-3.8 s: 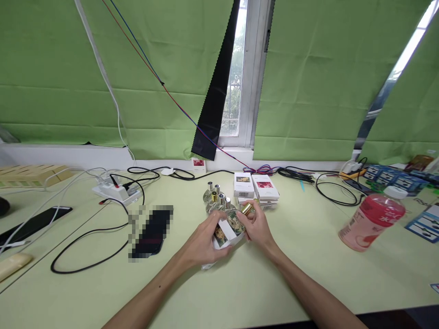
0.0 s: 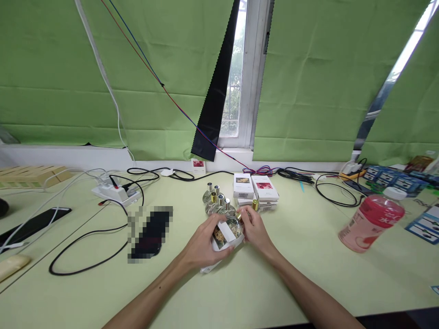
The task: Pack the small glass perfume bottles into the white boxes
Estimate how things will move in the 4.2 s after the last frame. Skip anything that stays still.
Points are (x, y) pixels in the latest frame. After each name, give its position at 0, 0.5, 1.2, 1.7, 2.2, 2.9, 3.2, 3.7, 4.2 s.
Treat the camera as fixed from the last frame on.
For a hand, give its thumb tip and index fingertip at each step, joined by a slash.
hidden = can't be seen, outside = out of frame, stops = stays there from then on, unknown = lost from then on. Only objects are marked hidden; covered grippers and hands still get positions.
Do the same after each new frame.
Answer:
right hand: (241, 208)/(237, 216) (241, 208)/(238, 216) (241, 209)/(239, 218) (242, 211)/(240, 219) (244, 208)/(240, 218) (242, 209)/(243, 222) (240, 209)/(243, 223) stops

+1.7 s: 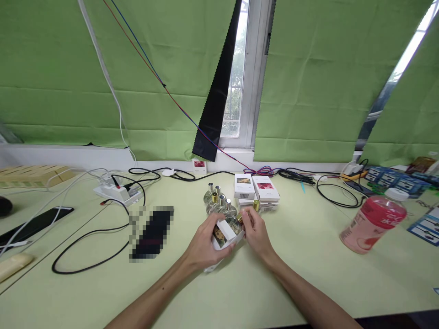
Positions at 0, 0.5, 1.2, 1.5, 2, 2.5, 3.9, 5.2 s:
right hand: (243, 211)/(241, 220) (245, 208)/(241, 218) (243, 209)/(244, 222) (241, 209)/(244, 223) (241, 209)/(242, 224) (241, 211)/(241, 226) (238, 214)/(240, 228) (232, 222)/(231, 232)

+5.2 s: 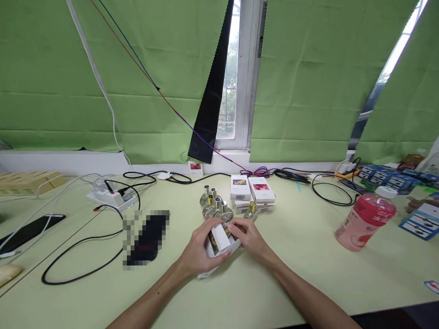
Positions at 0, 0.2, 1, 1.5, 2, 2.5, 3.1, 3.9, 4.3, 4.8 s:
white perfume box with picture: (218, 246) (218, 246) (218, 246) (218, 246) (218, 246) (219, 247) (221, 243) (218, 231) (217, 229) (221, 227)
glass perfume bottle with gold cap: (226, 233) (227, 233) hidden hidden hidden hidden (225, 232) (218, 224) (219, 222) (221, 220)
left hand: (227, 250)/(226, 223) (226, 251)/(225, 225) (227, 251)/(226, 224) (227, 253)/(227, 225) (227, 253)/(227, 224) (227, 253)/(227, 225) (227, 247)/(224, 220) (229, 238)/(213, 217) (226, 233)/(211, 216) (221, 226)/(209, 217)
right hand: (228, 225)/(228, 235) (227, 225)/(228, 237) (226, 227)/(230, 241) (225, 227)/(236, 242) (225, 229)/(237, 242) (224, 230)/(236, 244) (232, 219)/(228, 224) (230, 232)/(227, 215) (231, 224)/(227, 216) (240, 217)/(235, 214)

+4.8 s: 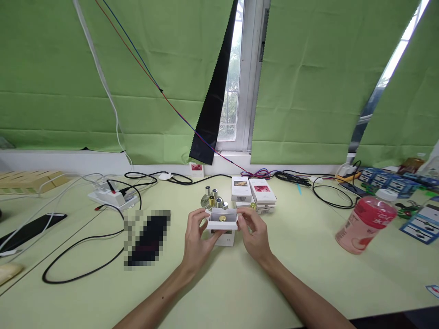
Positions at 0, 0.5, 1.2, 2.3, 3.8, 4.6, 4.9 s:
left hand: (222, 227)/(211, 217) (222, 227)/(210, 215) (221, 226)/(216, 214) (220, 226)/(217, 224) (220, 226)/(218, 221) stops

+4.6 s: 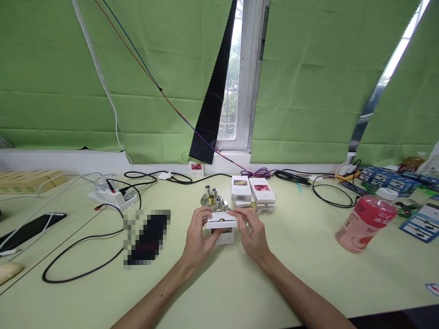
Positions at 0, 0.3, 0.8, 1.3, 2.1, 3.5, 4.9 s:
left hand: (220, 225)/(213, 219) (221, 225)/(215, 218) (215, 219)/(216, 217) (214, 217)/(215, 217) (215, 216)/(213, 213) (214, 217)/(214, 215) (217, 219)/(220, 210)
right hand: (240, 218)/(230, 212) (242, 218)/(231, 212) (237, 220)/(233, 208) (236, 218)/(236, 206) (237, 217)/(230, 208) (236, 217)/(232, 210) (231, 222)/(227, 210)

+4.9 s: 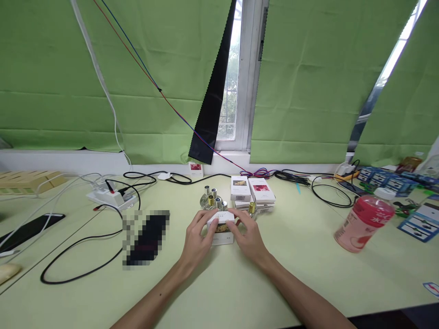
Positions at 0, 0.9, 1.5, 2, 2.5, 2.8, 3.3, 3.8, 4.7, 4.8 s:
white perfume box with picture: (222, 228) (221, 227) (218, 235) (209, 235) (195, 223) (190, 214) (193, 213) (188, 207) stops
left hand: (216, 219)/(220, 211) (219, 221)/(220, 209) (220, 228)/(224, 218) (208, 221)/(208, 219) (194, 209)/(192, 207) (191, 204)/(185, 199) (197, 213)/(195, 198) (198, 208)/(191, 194) (191, 206)/(189, 201) (199, 212)/(201, 210)
right hand: (230, 222)/(226, 210) (229, 221)/(226, 206) (228, 223)/(226, 206) (230, 220)/(227, 209) (231, 220)/(226, 212) (231, 219)/(225, 214) (230, 220)/(225, 214) (230, 219)/(224, 216) (261, 203)/(259, 197) (261, 201)/(260, 195)

